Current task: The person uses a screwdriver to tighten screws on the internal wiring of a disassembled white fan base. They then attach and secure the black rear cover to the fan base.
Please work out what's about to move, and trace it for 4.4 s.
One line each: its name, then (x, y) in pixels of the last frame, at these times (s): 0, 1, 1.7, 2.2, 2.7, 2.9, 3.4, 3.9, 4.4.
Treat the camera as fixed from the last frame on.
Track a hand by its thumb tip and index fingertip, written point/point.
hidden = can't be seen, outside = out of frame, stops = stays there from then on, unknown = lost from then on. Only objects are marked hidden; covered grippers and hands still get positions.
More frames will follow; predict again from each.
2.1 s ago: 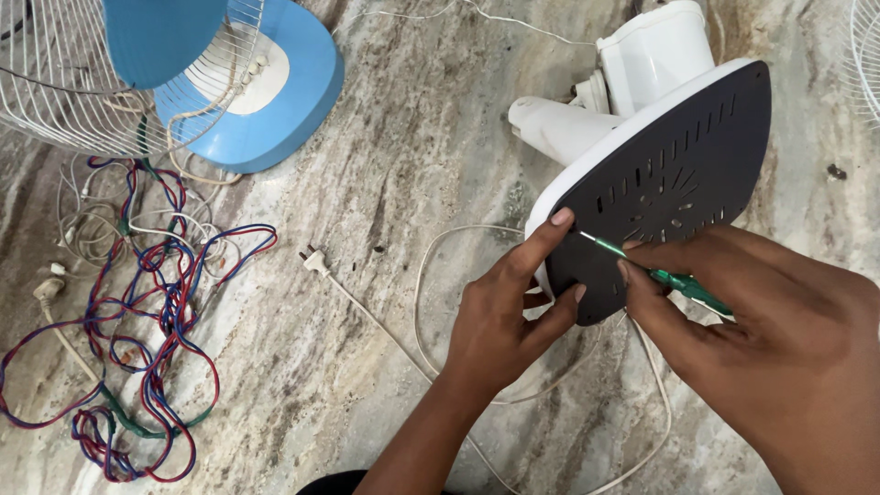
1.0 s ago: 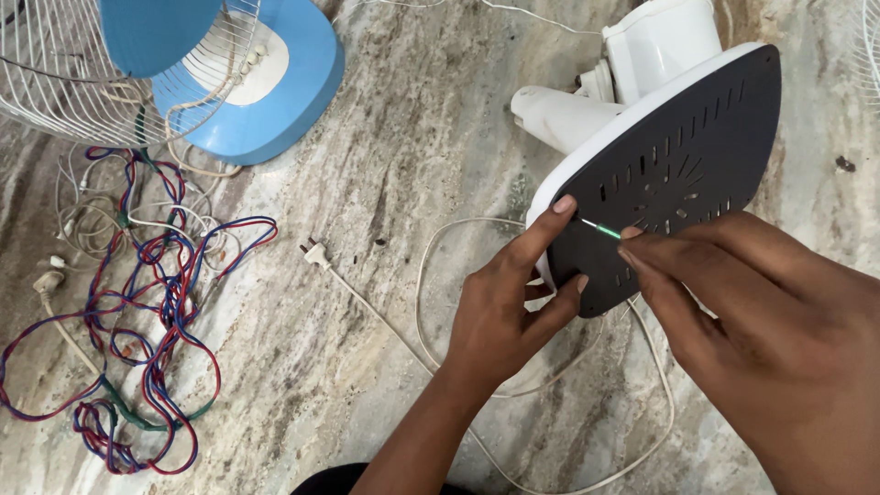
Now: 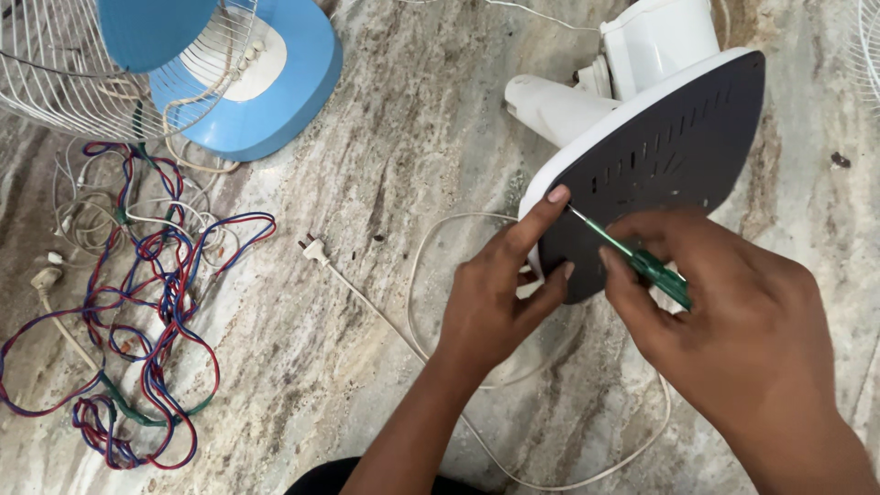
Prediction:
green-handled screwdriver: (633, 257) (624, 246) (602, 231) (623, 238) (623, 245) (624, 244) (613, 241) (603, 234) (646, 243)
left hand: (573, 271)/(554, 190) (560, 259)/(528, 181) (560, 253)/(535, 176) (563, 255)/(542, 178) (565, 255)/(542, 178) (564, 253)/(544, 178) (565, 253)/(546, 178) (565, 254)/(545, 177) (565, 256)/(555, 180)
right hand: (608, 259)/(630, 227) (610, 244)/(623, 232) (612, 235)/(605, 228) (612, 242)/(613, 218) (604, 244)/(610, 216) (605, 244)/(610, 218) (605, 243)/(602, 232) (607, 231)/(574, 243) (624, 244)/(630, 213)

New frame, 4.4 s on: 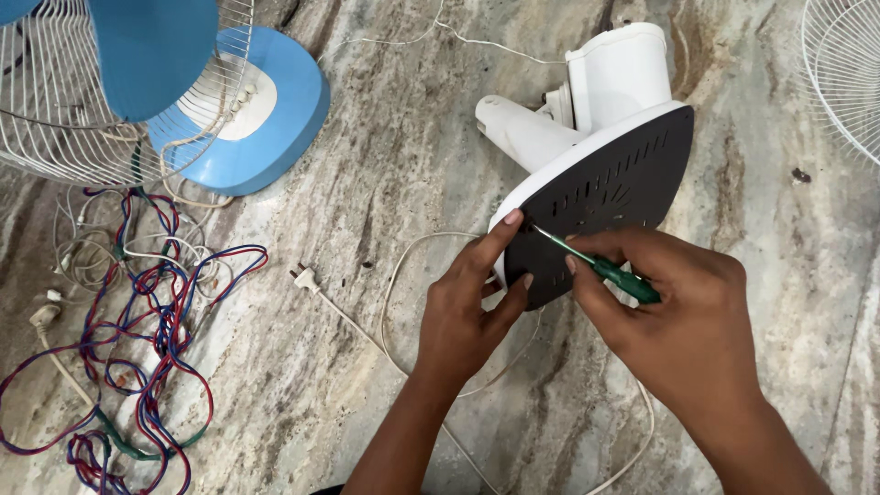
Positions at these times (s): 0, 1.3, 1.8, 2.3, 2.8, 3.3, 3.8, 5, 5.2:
green-handled screwdriver: (597, 264) (588, 263) (577, 259) (558, 241) (578, 269) (578, 265) (571, 266) (573, 268) (577, 260)
right hand: (577, 266)/(580, 237) (568, 261)/(570, 236) (570, 259)/(570, 237) (566, 259)/(570, 242) (561, 262)/(562, 238) (565, 258)/(567, 250) (561, 262)/(570, 252) (558, 265)/(563, 242) (565, 257)/(569, 244)

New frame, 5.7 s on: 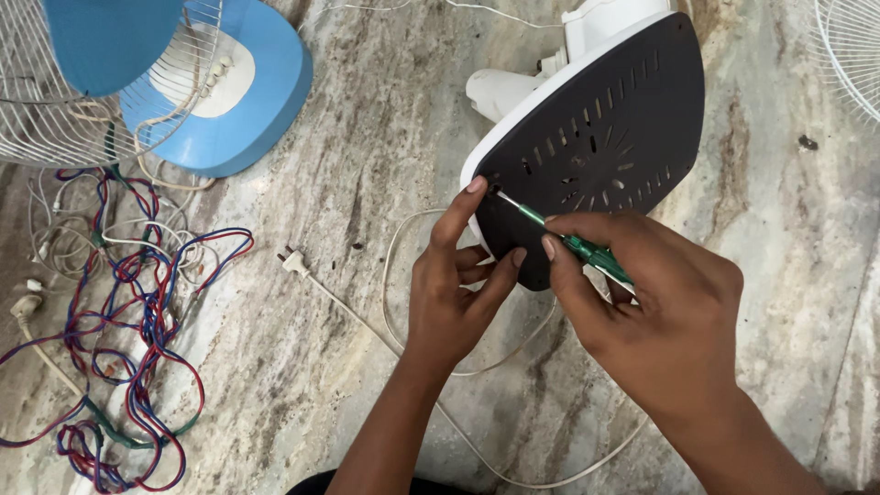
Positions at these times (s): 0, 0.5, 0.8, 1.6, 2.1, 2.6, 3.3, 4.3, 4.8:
green-handled screwdriver: (567, 241) (551, 223) (550, 219) (546, 217) (544, 233) (566, 249) (560, 244) (554, 237) (555, 244)
left hand: (520, 255)/(475, 179) (523, 256)/(481, 185) stops

